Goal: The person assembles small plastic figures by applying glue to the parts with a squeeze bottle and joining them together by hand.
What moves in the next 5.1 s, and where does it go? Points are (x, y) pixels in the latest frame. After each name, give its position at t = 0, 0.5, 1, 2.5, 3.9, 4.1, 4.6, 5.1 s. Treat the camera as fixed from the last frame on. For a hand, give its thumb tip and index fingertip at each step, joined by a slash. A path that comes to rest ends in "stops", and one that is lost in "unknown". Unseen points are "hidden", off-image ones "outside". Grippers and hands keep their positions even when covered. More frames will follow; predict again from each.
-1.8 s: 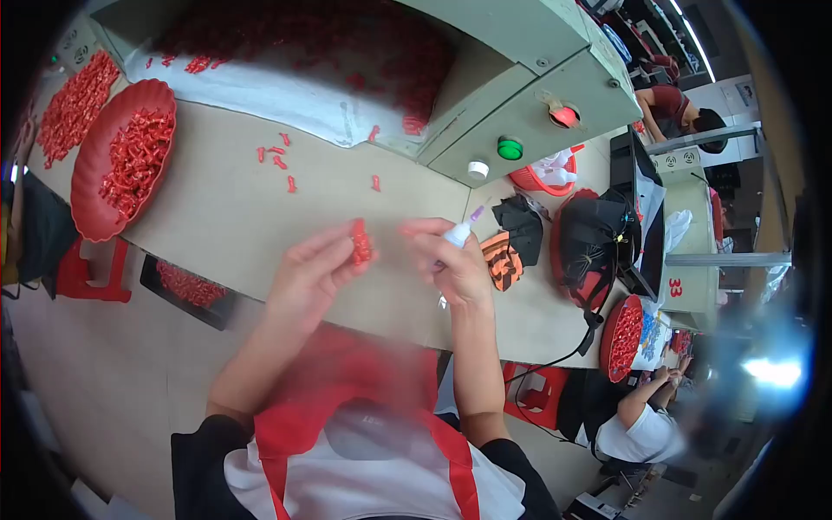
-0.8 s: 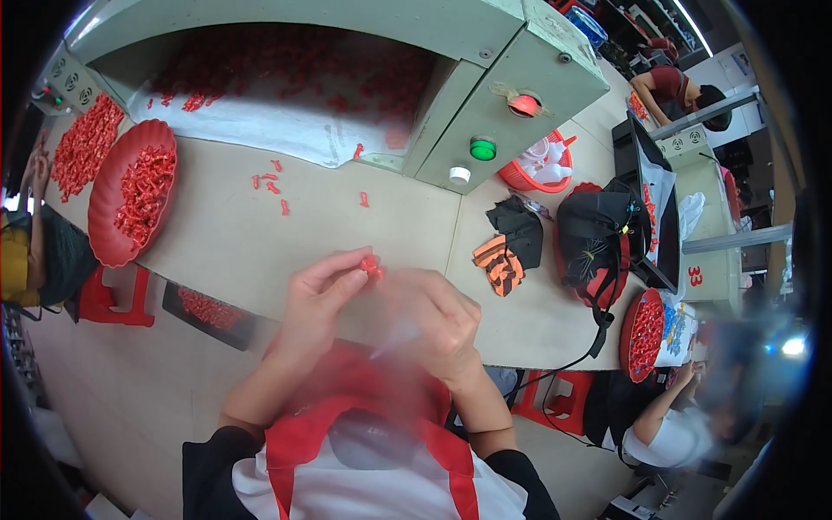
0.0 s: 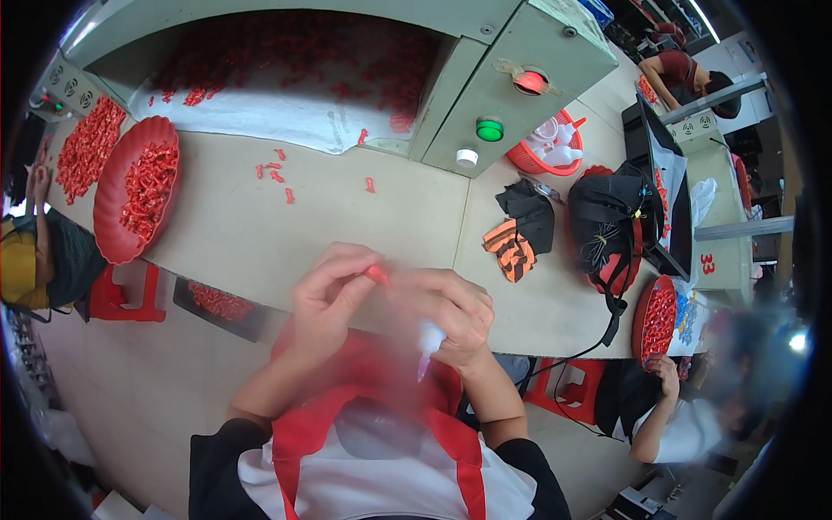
white squeeze glue bottle with purple nozzle: (429, 341) (416, 361) (441, 336) (452, 267) (480, 263) (506, 255) (495, 276) (436, 287)
small red plastic figure: (377, 274) (373, 286) (377, 287) (382, 277) (380, 257) (364, 250) (379, 257) (380, 257)
orange and brown striped cloth: (510, 250) (510, 250) (510, 250) (510, 250) (510, 250) (501, 232) (431, 259) (392, 256)
left hand: (369, 282)/(374, 259) (365, 294)/(370, 273) (357, 293)/(368, 270) (360, 272)/(392, 267) (371, 259)/(389, 242) (348, 250)/(379, 231) (364, 258)/(382, 241) (381, 270)/(385, 243)
right hand: (398, 303)/(398, 291) (399, 328)/(391, 310) (400, 310)/(406, 301) (407, 273)/(412, 266) (453, 267)/(467, 241) (489, 258)/(501, 244) (454, 264)/(456, 248) (402, 279)/(405, 257)

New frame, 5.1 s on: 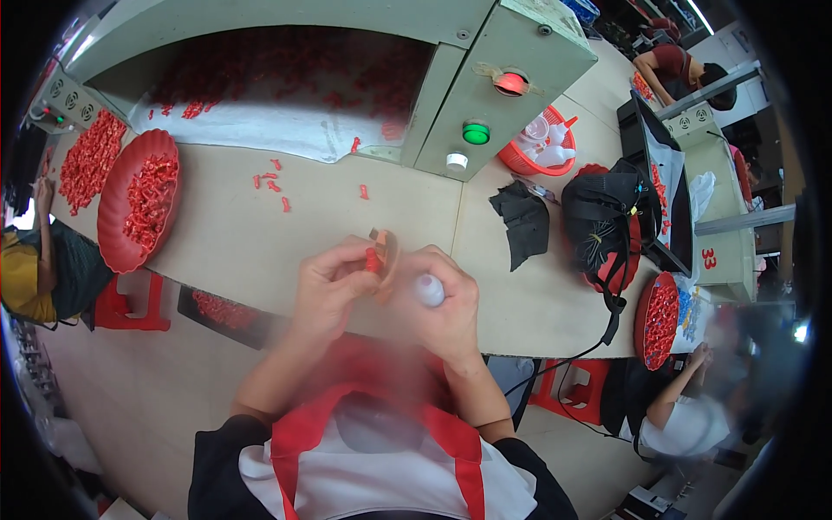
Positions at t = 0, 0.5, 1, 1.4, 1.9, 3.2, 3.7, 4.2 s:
white squeeze glue bottle with purple nozzle: (429, 290) (470, 281) (445, 330) (436, 329) stops
small red plastic figure: (373, 261) (371, 245) (370, 242) (368, 243) stops
orange and brown striped cloth: (385, 260) (459, 229) stops
left hand: (374, 274)/(378, 248) (373, 263)/(372, 236) (373, 262)/(374, 231) (371, 265)/(372, 232) (371, 268)/(370, 238) stops
right hand: (395, 283)/(398, 261) (466, 287)/(487, 248) (426, 328)/(437, 294) (419, 325)/(424, 296) (405, 321)/(416, 291) stops

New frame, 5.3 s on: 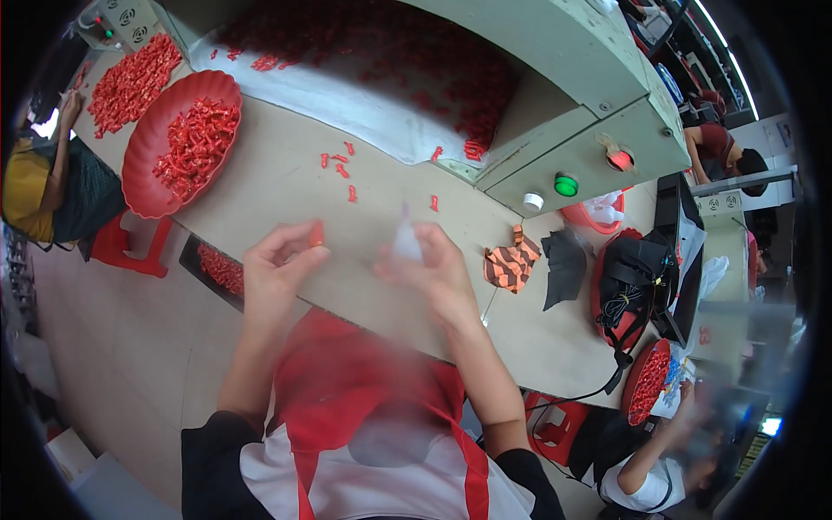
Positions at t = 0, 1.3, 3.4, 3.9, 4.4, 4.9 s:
white squeeze glue bottle with purple nozzle: (407, 243) (485, 312) (493, 299) (491, 296) (493, 304) (493, 306)
small red plastic figure: (316, 234) (425, 268) (426, 273) stops
tiny red plastic limb piece: (352, 194) (445, 280) hidden hidden hidden hidden
left hand: (327, 255)/(323, 225) (424, 281)/(435, 250) (428, 287)/(435, 257) stops
right hand: (399, 251)/(398, 238) (451, 292)/(456, 280) (456, 286)/(456, 282) (452, 286)/(451, 277) (457, 291)/(459, 278) (452, 297)/(461, 279)

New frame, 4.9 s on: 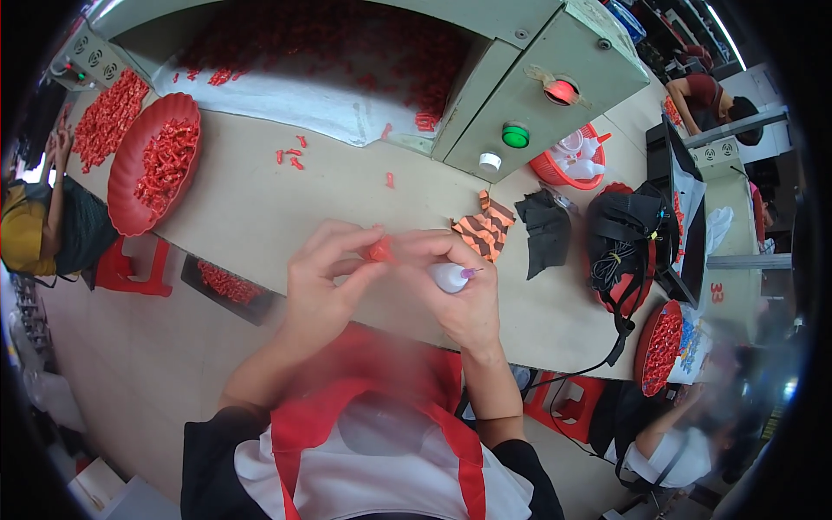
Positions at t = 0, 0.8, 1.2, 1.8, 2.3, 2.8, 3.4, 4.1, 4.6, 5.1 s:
white squeeze glue bottle with purple nozzle: (450, 277) (415, 302) (413, 302) (416, 304) (416, 304) (415, 304) (410, 307) (427, 295) (446, 284) (462, 298)
small red plastic figure: (377, 251) (381, 269) (380, 271) (381, 270) (379, 268) (379, 274) (378, 273) (354, 238) hidden hidden
left hand: (381, 265)/(383, 230) (340, 242)/(391, 254) (349, 250)/(395, 261) (344, 249)/(392, 258) (347, 247)/(393, 257) (345, 254)/(392, 259) (342, 250)/(395, 264) (318, 225)/(357, 219) (169, 135)/(151, 130) (291, 53)/(289, 47)
right hand: (403, 271)/(410, 251) (387, 298)/(398, 249) stops

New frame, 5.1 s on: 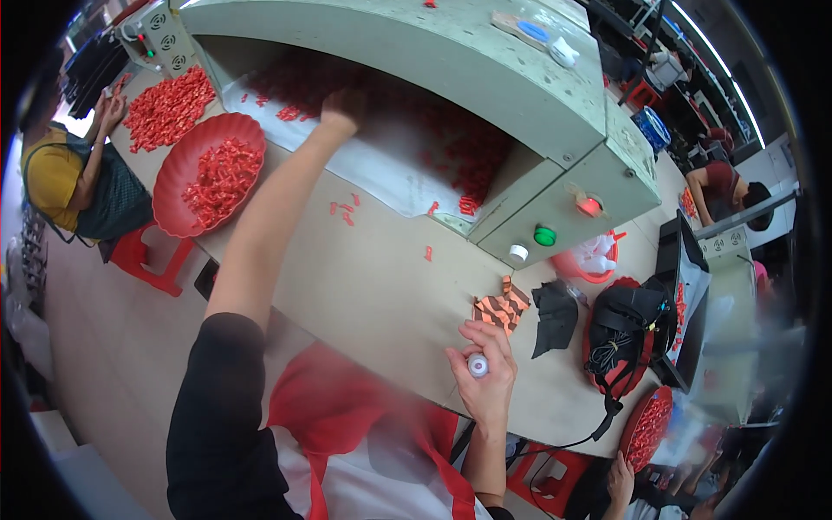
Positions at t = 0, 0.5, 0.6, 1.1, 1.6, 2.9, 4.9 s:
white squeeze glue bottle with purple nozzle: (477, 365) (492, 337) (495, 342) (498, 399) (492, 395) hidden (487, 314)
small red plastic figure: hidden (438, 305) (444, 307) (455, 312) (449, 310) hidden (412, 302)
tiny red plastic limb piece: (429, 253) (429, 253) (429, 253) (429, 253) (429, 253) (429, 253) (440, 302)
left hand: (360, 107)/(359, 101) (422, 297)/(443, 277) (428, 301)/(448, 279) (442, 317)/(454, 286) (437, 316)/(448, 284) unknown
right hand: (453, 352)/(465, 333) (474, 353)/(498, 324) (477, 356)/(500, 329) (485, 396)/(512, 370) (480, 391)/(501, 366) unknown

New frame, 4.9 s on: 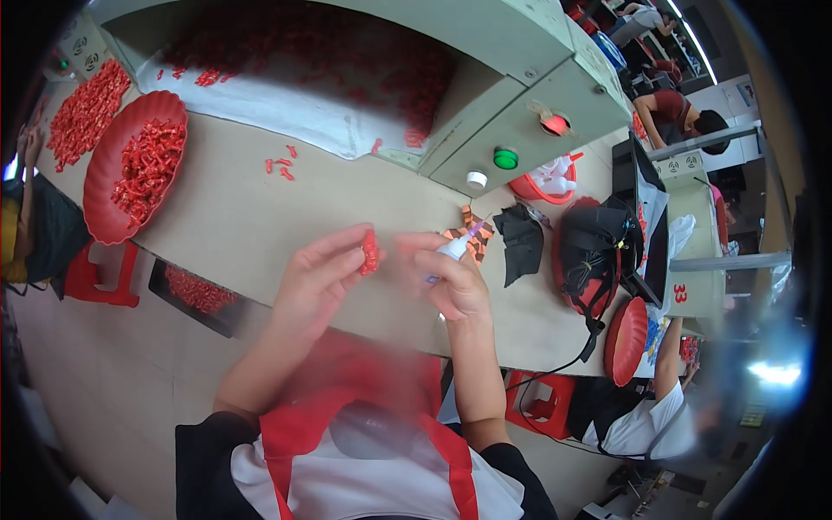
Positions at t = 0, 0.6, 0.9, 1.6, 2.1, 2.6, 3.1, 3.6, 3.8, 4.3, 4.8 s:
white squeeze glue bottle with purple nozzle: (452, 251) (467, 301) (463, 303) (430, 333) (444, 330) (456, 320) (463, 247) (456, 249) (458, 248) (455, 255) (460, 259)
small red plastic figure: (369, 252) (397, 266) (396, 264) (399, 261) (396, 279) (388, 285) (386, 246) (378, 258) (380, 257) (376, 262) (377, 268)
tiny red plastic limb piece: (400, 247) (426, 275) (425, 275) hidden hidden hidden hidden hidden hidden hidden hidden
left hand: (352, 252)/(363, 225) (385, 266)/(394, 240) (385, 268)/(393, 242) (385, 272)/(398, 251) (385, 286)/(394, 271) (371, 284)/(381, 261) (369, 240)/(389, 226) (364, 251)/(388, 241) (363, 250)/(391, 246) (357, 251)/(390, 254) (358, 266)/(392, 254)
right hand: (416, 257)/(397, 242) (433, 286)/(431, 271) (430, 284)/(435, 270) (419, 294)/(419, 276) (418, 304)/(419, 289) (418, 296)/(421, 285) (420, 241)/(417, 234) (415, 251)/(411, 242) (415, 251)/(411, 242) (412, 259)/(408, 251) (431, 254)/(442, 239)

